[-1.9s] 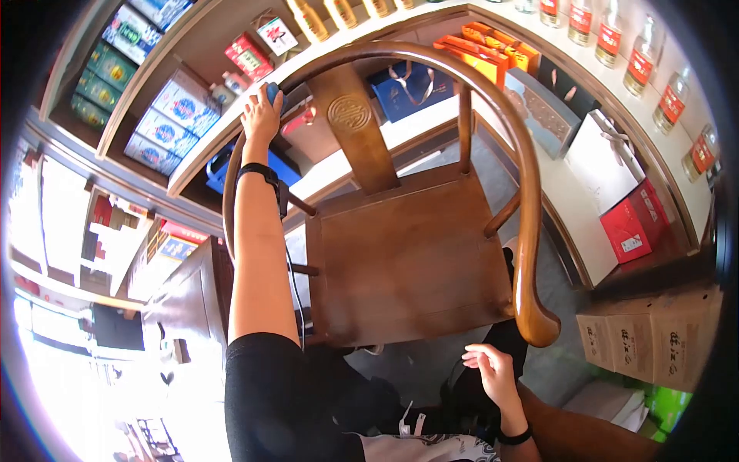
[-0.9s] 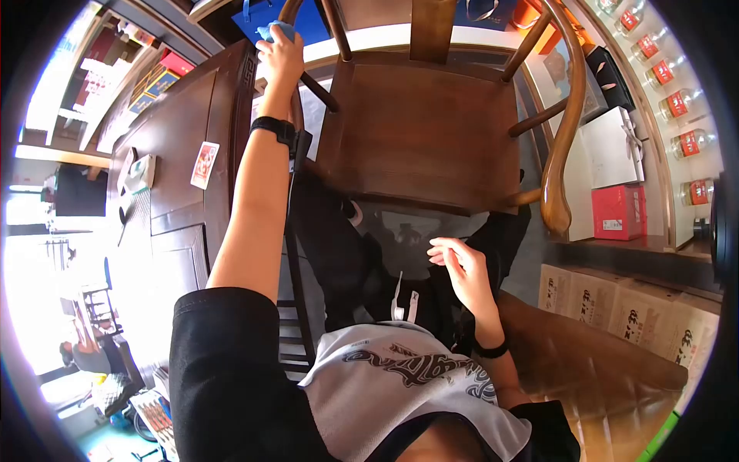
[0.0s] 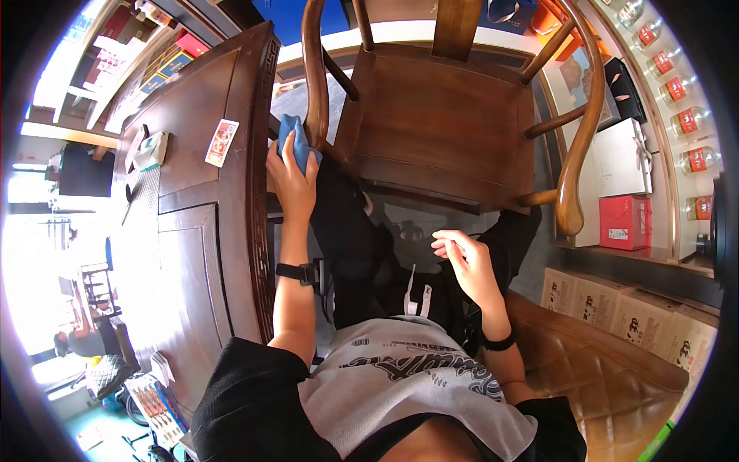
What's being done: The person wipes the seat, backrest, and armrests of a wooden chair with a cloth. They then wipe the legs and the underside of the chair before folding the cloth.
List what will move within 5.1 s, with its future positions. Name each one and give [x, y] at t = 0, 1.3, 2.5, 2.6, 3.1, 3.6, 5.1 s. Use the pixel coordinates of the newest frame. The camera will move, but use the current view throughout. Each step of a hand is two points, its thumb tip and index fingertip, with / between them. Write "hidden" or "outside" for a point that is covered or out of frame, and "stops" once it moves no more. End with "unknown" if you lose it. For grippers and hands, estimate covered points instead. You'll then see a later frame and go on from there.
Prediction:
blue cleaning cloth: [294, 141] [300, 141] [301, 9] [303, 2] outside outside [564, 188]
left hand: [311, 153]/[290, 133] [326, 150]/[297, 126] [323, 26]/[292, 3] [324, 17]/outside outside outside [567, 225]/[586, 217]
right hand: [447, 241]/[437, 236] [437, 238]/[430, 232] [444, 229]/[436, 222] [450, 227]/[442, 221] [471, 209]/[464, 202] [475, 207]/[470, 200] [453, 266]/[454, 260]

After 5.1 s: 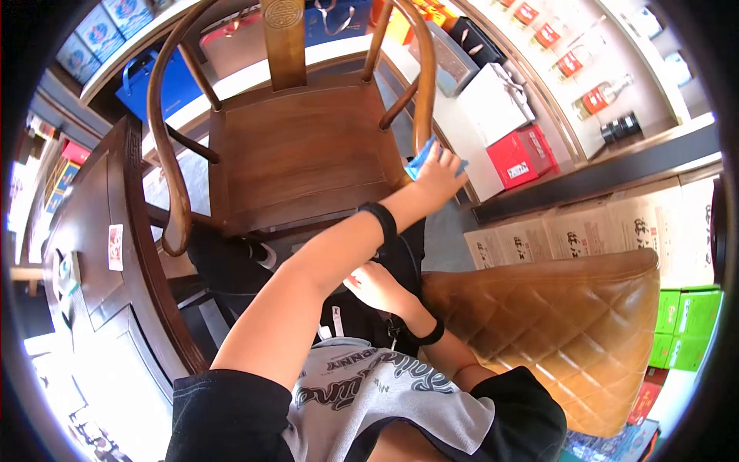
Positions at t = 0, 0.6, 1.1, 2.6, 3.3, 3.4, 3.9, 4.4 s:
blue cleaning cloth: [426, 158] [417, 222] [285, 204] [342, 220] [415, 164] [414, 163] [411, 102] [419, 40]
left hand: [444, 189]/[460, 173] [406, 229]/[421, 218] [241, 190]/[277, 165] [326, 230]/[322, 199] [270, 224]/[275, 213] [267, 220]/[272, 210] [241, 208]/[224, 203] [240, 203]/[221, 202]
right hand: [345, 278]/[344, 272] [348, 310]/[343, 296] [338, 199]/[341, 171] [347, 215]/[339, 209] [419, 183]/[420, 158] [411, 185]/[407, 155] [414, 123]/[408, 97] [418, 57]/[416, 37]

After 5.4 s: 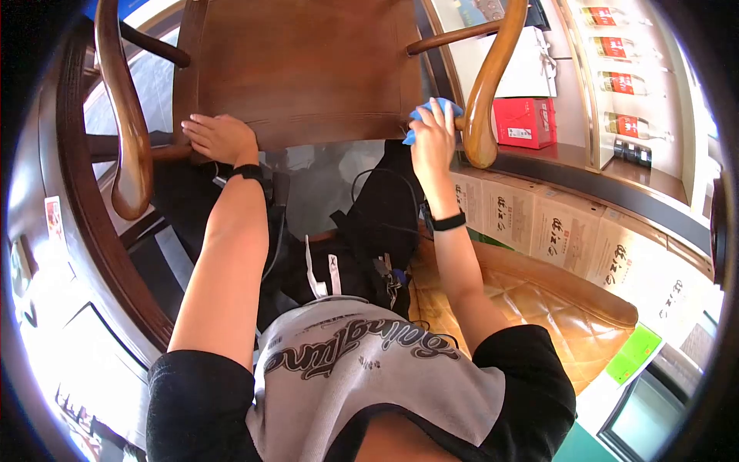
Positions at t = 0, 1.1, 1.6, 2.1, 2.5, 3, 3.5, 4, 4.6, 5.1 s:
blue cleaning cloth: [433, 114] [441, 146] [436, 123] [436, 123] [417, 127] [396, 132] [464, 33] [468, 24] [445, 40] [417, 54]
right hand: [421, 130]/[415, 123] [459, 140]/[460, 133] [437, 135]/[454, 118] [443, 108]/[451, 110] [410, 116]/[421, 114] [398, 118]/[408, 110] [490, 32]/[489, 31] [491, 10]/[496, 19] [449, 26]/[468, 37] [405, 45]/[430, 49]

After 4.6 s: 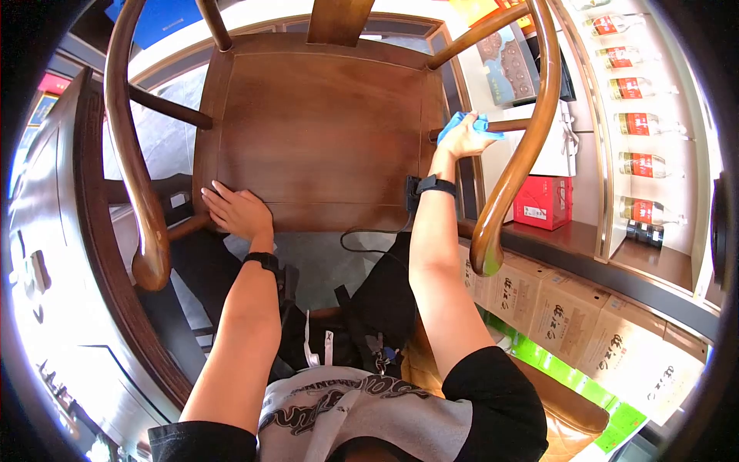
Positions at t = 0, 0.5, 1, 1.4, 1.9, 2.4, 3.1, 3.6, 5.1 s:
blue cleaning cloth: [468, 126] [439, 138] [403, 178] [366, 183] [441, 84] [519, 23] [508, 20] [474, 44] [331, 41]
left hand: [235, 190]/[212, 181] [235, 191]/[213, 182] [235, 191]/[212, 183] [238, 185]/[213, 180] [247, 172]/[219, 176] stops
right hand: [474, 111]/[492, 123] [428, 128]/[452, 134] [401, 166]/[410, 162] [384, 175]/[380, 169] [448, 86]/[455, 87] [507, 16]/[523, 23] [495, 3]/[517, 17] [460, 27]/[478, 37] [335, 50]/[319, 45]

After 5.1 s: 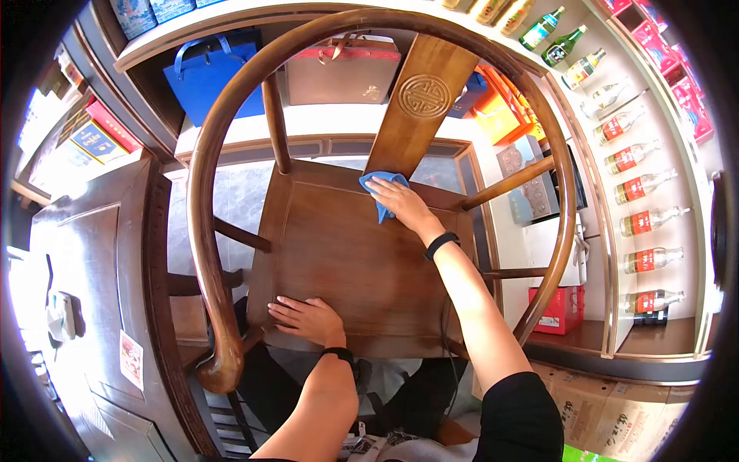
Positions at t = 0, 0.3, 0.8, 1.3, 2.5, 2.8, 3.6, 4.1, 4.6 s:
blue cleaning cloth: [385, 189] [431, 99] [407, 148] [377, 200] [271, 94] [274, 86] [285, 162] [322, 233] [413, 388]
right hand: [388, 200]/[374, 192] [427, 118]/[420, 104] [407, 163]/[398, 154] [378, 196]/[373, 197] [248, 95]/[271, 61] [250, 91]/[276, 66] [277, 165]/[287, 150] [316, 224]/[319, 211] [452, 377]/[427, 364]

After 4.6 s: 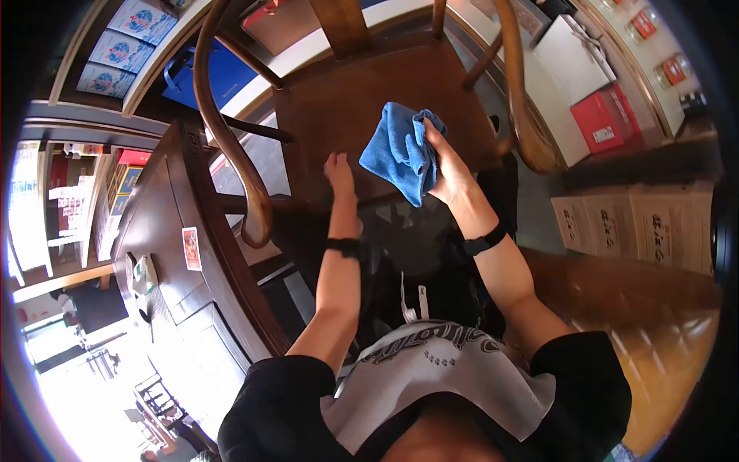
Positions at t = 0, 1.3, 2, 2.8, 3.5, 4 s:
blue cleaning cloth: [401, 151] [418, 224] [381, 231] [287, 204] [278, 205] [292, 205]
left hand: [341, 154]/[331, 156] [378, 215]/[400, 205] [367, 233]/[352, 203] [241, 196]/[241, 190] [243, 196]/[244, 196] [242, 196]/[244, 196]
right hand: [428, 122]/[403, 124] [421, 260]/[418, 255] [392, 221]/[383, 212] [288, 204]/[275, 190] [270, 222]/[262, 195] [287, 213]/[282, 194]

